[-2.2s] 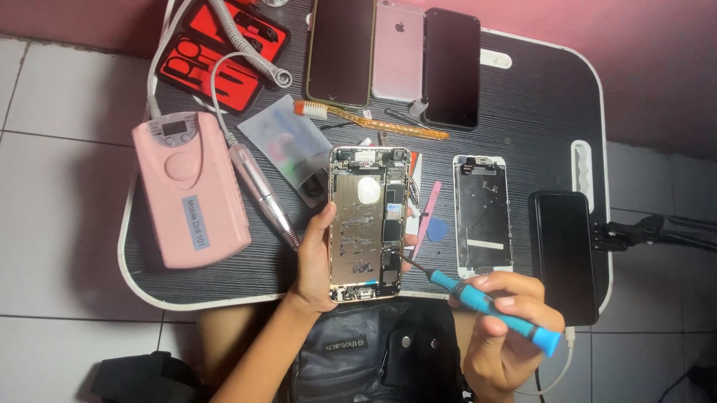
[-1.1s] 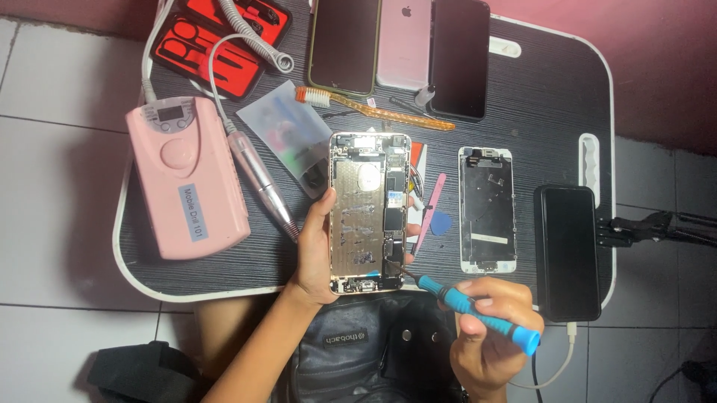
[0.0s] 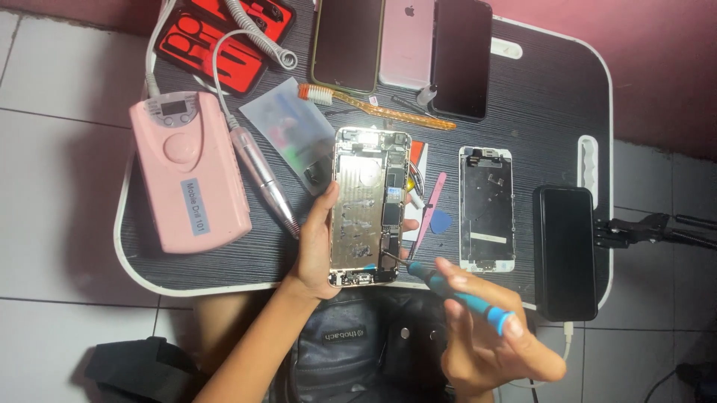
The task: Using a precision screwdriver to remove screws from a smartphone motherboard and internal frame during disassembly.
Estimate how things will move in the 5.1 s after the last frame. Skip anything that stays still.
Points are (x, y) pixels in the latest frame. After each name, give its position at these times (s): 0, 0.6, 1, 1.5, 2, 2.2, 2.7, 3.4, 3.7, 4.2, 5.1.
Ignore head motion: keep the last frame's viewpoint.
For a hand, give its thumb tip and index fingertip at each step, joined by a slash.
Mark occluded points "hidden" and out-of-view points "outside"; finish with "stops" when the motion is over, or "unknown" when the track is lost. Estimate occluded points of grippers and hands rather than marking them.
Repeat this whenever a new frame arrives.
blue precision screwdriver: (450, 291) (441, 320) (442, 304) (445, 300) (447, 292) (445, 297) (450, 276) (434, 289) (437, 280) (434, 286) (448, 287)
right hand: (451, 300)/(508, 332) (425, 328)/(491, 369) (433, 302)/(481, 343) (430, 295)/(484, 341) (433, 323)/(489, 325) (422, 304)/(500, 328) (435, 278)/(508, 295) (418, 312)/(481, 319) (438, 285)/(487, 303) (436, 295)/(485, 315) (434, 285)/(497, 314)

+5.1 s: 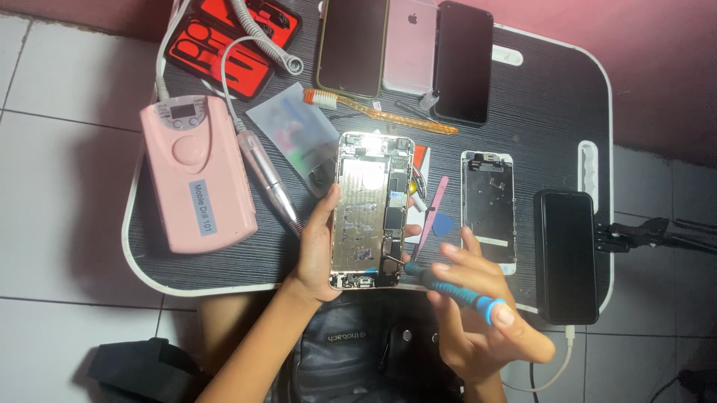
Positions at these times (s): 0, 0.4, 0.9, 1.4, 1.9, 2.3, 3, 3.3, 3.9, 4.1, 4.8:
right hand: (433, 286)/(494, 312) (435, 285)/(494, 303) (426, 296)/(491, 314) (418, 320)/(495, 315) (396, 305)/(483, 313) (417, 305)/(484, 312) (441, 294)/(490, 304) (423, 287)/(498, 304) (440, 293)/(490, 303) (420, 284)/(504, 299) (423, 305)/(484, 309)

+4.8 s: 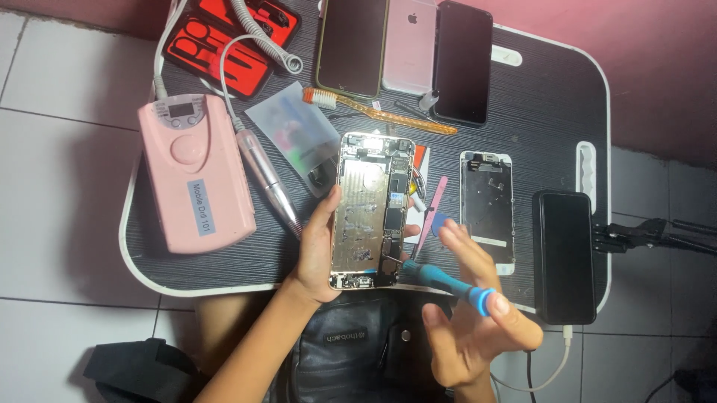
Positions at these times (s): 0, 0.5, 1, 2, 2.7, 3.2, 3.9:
blue precision screwdriver: (441, 280) (440, 281) (447, 276) (463, 282) (454, 278) (446, 279) (446, 276)
right hand: (422, 305)/(483, 307) (387, 300)/(490, 298) (410, 276)/(504, 295) (444, 286)/(520, 306) (425, 285)/(512, 300) (440, 291)/(492, 306) (431, 293)/(486, 302)

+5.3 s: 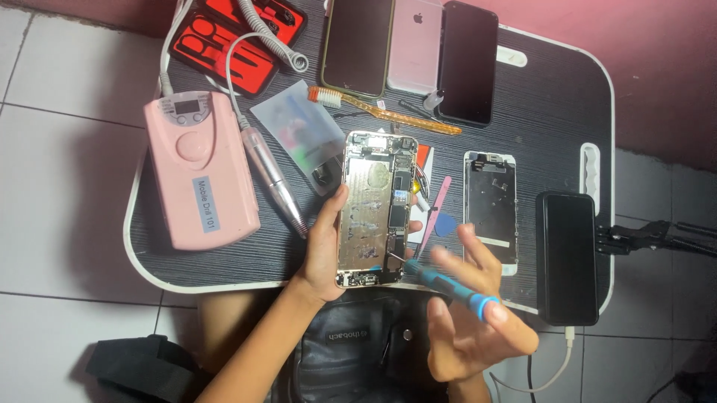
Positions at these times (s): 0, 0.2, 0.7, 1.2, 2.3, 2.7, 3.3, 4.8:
blue precision screwdriver: (444, 283) (445, 285) (439, 283) (444, 284) (609, 244) (628, 247) (489, 282) (505, 278)
left hand: (343, 186)/(399, 176) (345, 187)/(398, 176) (344, 186)/(398, 176) (343, 188)/(395, 177) (344, 192)/(383, 170) (344, 193)/(386, 173) (350, 192)/(403, 183) (353, 193)/(405, 184)
right hand: (429, 299)/(482, 311) (413, 281)/(488, 309) (430, 295)/(475, 308) (411, 311)/(477, 307) (603, 252)/(615, 234) (618, 250)/(626, 229) (475, 287)/(570, 308) (494, 283)/(533, 259)

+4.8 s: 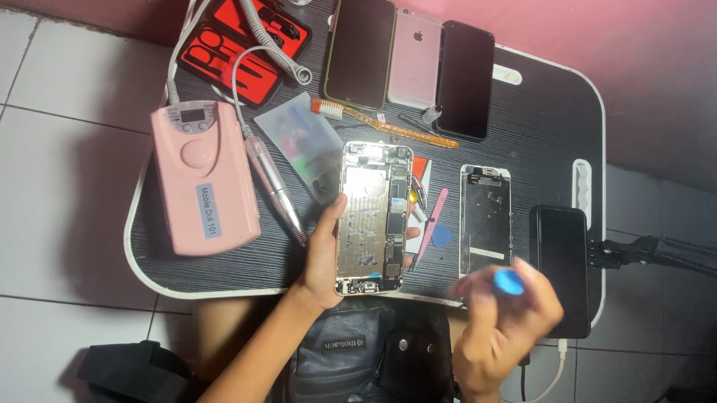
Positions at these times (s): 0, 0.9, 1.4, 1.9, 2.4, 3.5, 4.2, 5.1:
blue precision screwdriver: (493, 284) (400, 263) (396, 271) (491, 293) (456, 285) (443, 280) (448, 274) (449, 271)
right hand: (483, 289)/(521, 265) (393, 270)/(398, 255) (389, 276)/(391, 262) (484, 294)/(522, 290) (453, 286)/(500, 310) (427, 294)/(484, 306) (439, 294)/(495, 293) (423, 271)/(422, 258)

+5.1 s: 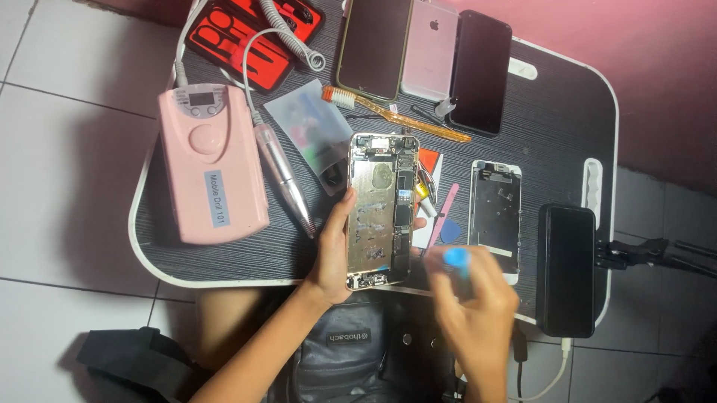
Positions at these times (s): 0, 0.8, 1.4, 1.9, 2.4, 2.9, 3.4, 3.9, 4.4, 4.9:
blue precision screwdriver: (458, 269) (416, 252) (396, 262) (426, 255) (419, 244) (419, 241) (412, 238) (415, 233) (422, 236) (415, 276)
left hand: (352, 192)/(402, 182) (363, 203)/(407, 192) (362, 202)/(404, 187) (360, 201)/(397, 190) (361, 202)/(399, 191) (361, 201)/(398, 190) (361, 193)/(395, 199) (363, 195)/(393, 189) (360, 189)/(392, 185) (351, 192)/(401, 182)
right hand: (431, 268)/(431, 255) (398, 248)/(411, 244) (389, 259)/(402, 245) (412, 258)/(405, 237) (407, 254)/(405, 233) (408, 257)/(405, 234) (403, 253)/(401, 236) (414, 238)/(403, 233) (417, 250)/(404, 238) (416, 279)/(404, 262)

